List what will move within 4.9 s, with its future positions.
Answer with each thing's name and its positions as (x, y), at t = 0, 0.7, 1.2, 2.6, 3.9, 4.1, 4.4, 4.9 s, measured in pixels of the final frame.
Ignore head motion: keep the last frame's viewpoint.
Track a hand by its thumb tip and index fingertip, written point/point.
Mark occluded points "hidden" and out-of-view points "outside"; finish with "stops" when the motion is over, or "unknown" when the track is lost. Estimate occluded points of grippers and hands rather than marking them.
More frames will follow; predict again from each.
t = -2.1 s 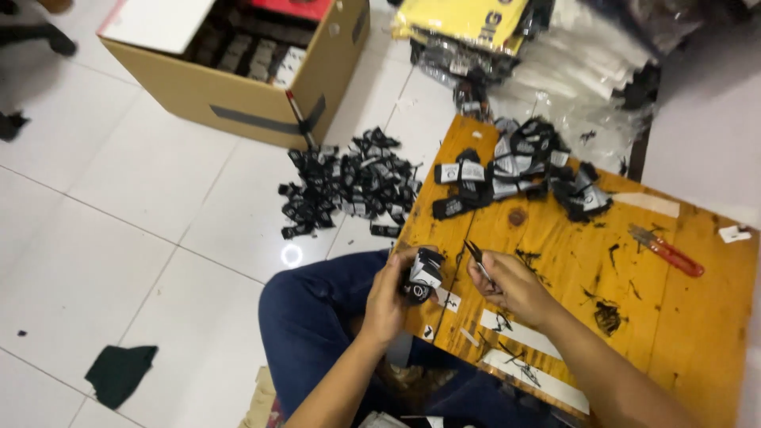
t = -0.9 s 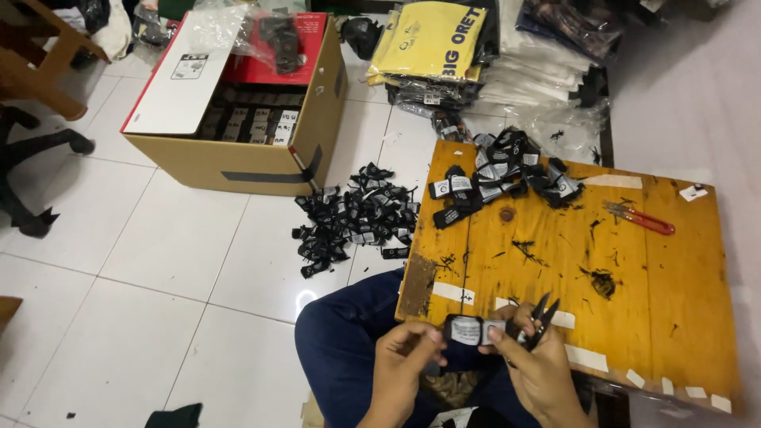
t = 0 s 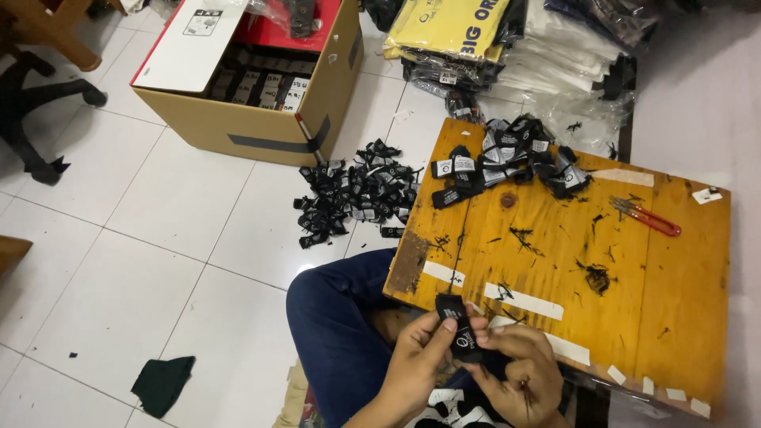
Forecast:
black thread snips: (523, 386) (521, 338) (518, 319) (538, 339) (524, 338) (523, 343) (533, 349) (539, 333)
left hand: (454, 320)/(476, 314) (451, 318)/(461, 315) (444, 314)/(448, 302) (467, 340)/(464, 343) (455, 319)/(459, 328) (447, 315)/(451, 324) (457, 324)/(470, 319) (476, 343)/(469, 348)
right hand: (472, 359)/(506, 381) (475, 340)/(515, 349) (472, 327)/(509, 331) (486, 339)/(527, 352) (478, 334)/(518, 350) (476, 339)/(520, 355) (478, 343)/(520, 356) (487, 334)/(528, 346)

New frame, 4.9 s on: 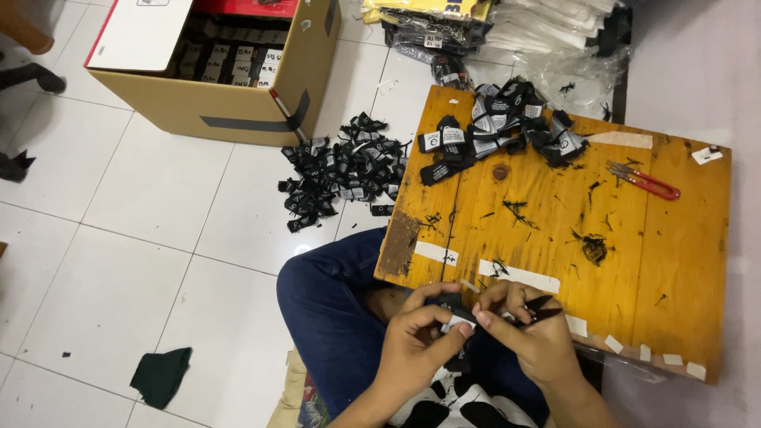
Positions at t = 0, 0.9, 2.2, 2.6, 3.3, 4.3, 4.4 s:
bundle of black and white fabric labels: (457, 322) (441, 319) (442, 330) stops
black thread snips: (535, 311) (567, 295) (470, 324) stops
right hand: (480, 315)/(523, 326) (523, 292)/(548, 313) (474, 320)/(472, 356) (473, 320)/(478, 359) (471, 319)/(482, 358) (473, 320)/(488, 360) (482, 322)/(488, 360)

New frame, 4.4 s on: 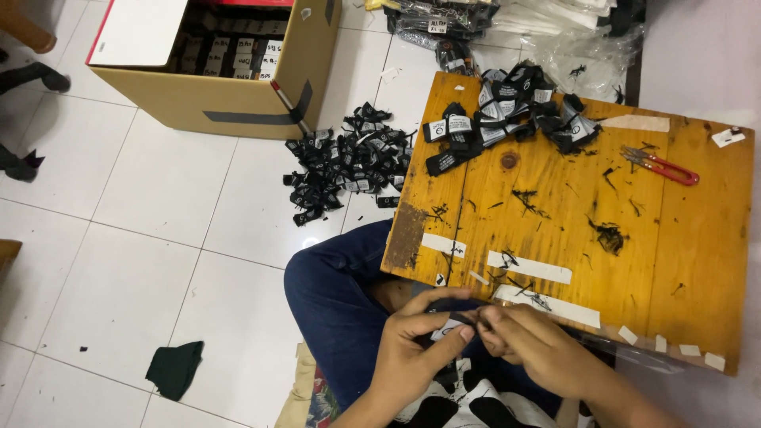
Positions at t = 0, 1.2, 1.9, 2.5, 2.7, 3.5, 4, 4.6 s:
bundle of black and white fabric labels: (449, 323) (445, 327) (454, 326) (449, 317) (453, 321) (453, 331) (446, 332) (450, 346)
black thread snips: (474, 317) (509, 353) (507, 316) (509, 317) (507, 317) (515, 299) (566, 276) (518, 308)
left hand: (472, 330)/(476, 313) (439, 317)/(428, 261) (443, 314)/(450, 281) (440, 311)/(434, 293) (452, 321)/(457, 314) (467, 325)/(475, 331) (461, 325)/(468, 326) (467, 338)/(473, 343)
right hand: (489, 314)/(496, 352) (467, 364)/(465, 347) (467, 315)/(462, 308) (471, 315)/(469, 308) (470, 315)/(476, 319) (475, 299)/(474, 309) (537, 273)/(524, 290) (482, 315)/(480, 322)

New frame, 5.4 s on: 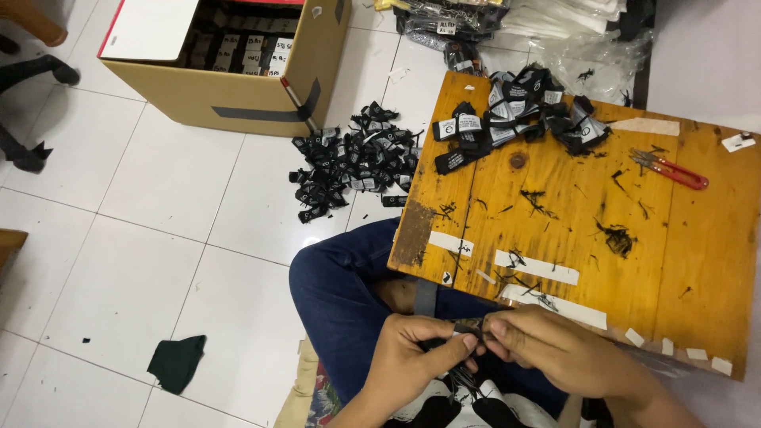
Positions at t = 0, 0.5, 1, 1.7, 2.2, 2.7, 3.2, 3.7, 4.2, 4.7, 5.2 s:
bundle of black and white fabric labels: (457, 347) (458, 347) (459, 346) (461, 347) (462, 348) (461, 346) (463, 347) (462, 343) (458, 336) (441, 336) (448, 335)
black thread snips: (474, 326) (473, 324) (473, 325) (475, 326) (474, 326) (472, 324) (474, 326) (474, 324) (518, 319) (514, 361) (510, 322)
left hand: (474, 339)/(480, 342) (477, 338)/(483, 345) (477, 338)/(484, 342) (479, 341)/(486, 345) (481, 339)/(487, 345) (481, 337)/(487, 346) (483, 337)/(486, 350) (478, 334)/(483, 342) (474, 329)/(477, 337) (440, 339)/(434, 271) (472, 373)/(409, 265)
right hand: (491, 323)/(507, 362) (485, 321)/(499, 360) (486, 324)/(483, 358) (485, 324)/(502, 362) (480, 321)/(504, 360) (479, 322)/(504, 359) (479, 320)/(505, 361) (482, 316)/(503, 353) (480, 340)/(477, 312) (470, 359)/(468, 353) (466, 337)/(473, 330)

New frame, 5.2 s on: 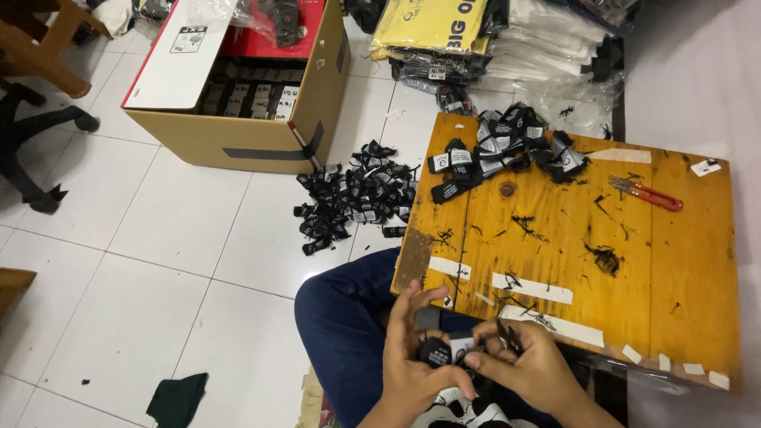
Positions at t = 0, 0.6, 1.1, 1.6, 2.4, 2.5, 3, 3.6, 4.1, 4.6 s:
black thread snips: (509, 339) (512, 322) (532, 305) (477, 347) (470, 341) (468, 342) (466, 342) (467, 343) stops
left hand: (474, 382)/(412, 284) (474, 349)/(474, 354) (471, 343)/(476, 344) (464, 342)/(470, 341) (466, 346)/(468, 346) (465, 348)/(469, 347) (466, 348)/(468, 348) (470, 352)/(471, 349) (473, 355)/(472, 354) (474, 361)/(473, 355)
right hand: (468, 355)/(475, 348) (471, 333)/(470, 335) (501, 306)/(495, 306) (485, 343)/(478, 368) (483, 340)/(481, 368) (484, 340)/(488, 371) (480, 341)/(491, 372) (483, 346)/(494, 379) stops

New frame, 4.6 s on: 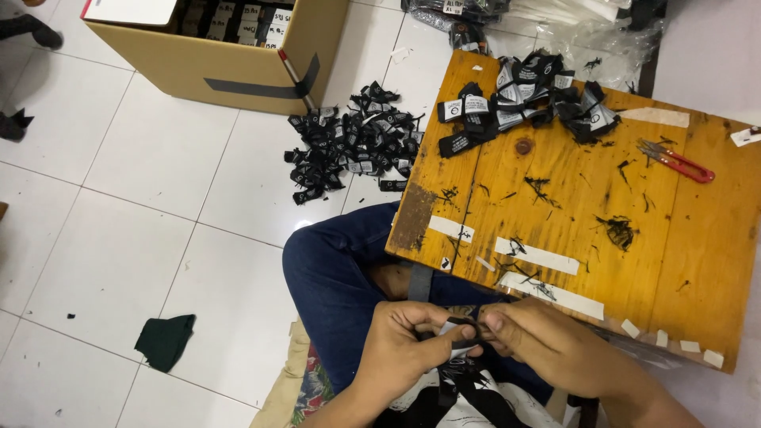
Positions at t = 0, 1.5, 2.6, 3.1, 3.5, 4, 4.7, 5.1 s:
bundle of black and white fabric labels: (457, 335) (458, 332) (458, 335) (458, 333) (452, 329) (449, 325) (424, 259) (412, 204)
black thread snips: (471, 315) (470, 314) (462, 314) (462, 314) (510, 299) (506, 305) (501, 275) (468, 214)
left hand: (475, 335)/(475, 329) (473, 331)/(475, 326) (468, 329)/(468, 329) (456, 333)/(460, 338) (470, 325)/(469, 319) (471, 320)/(459, 283) (418, 267)/(420, 209) (404, 180)/(403, 147)
right hand: (486, 316)/(494, 353) (482, 308)/(483, 348) (469, 313)/(496, 345) (469, 312)/(499, 343) (534, 303)/(489, 321) (468, 319)/(459, 312) (465, 268)/(456, 267) (439, 216)/(435, 211)

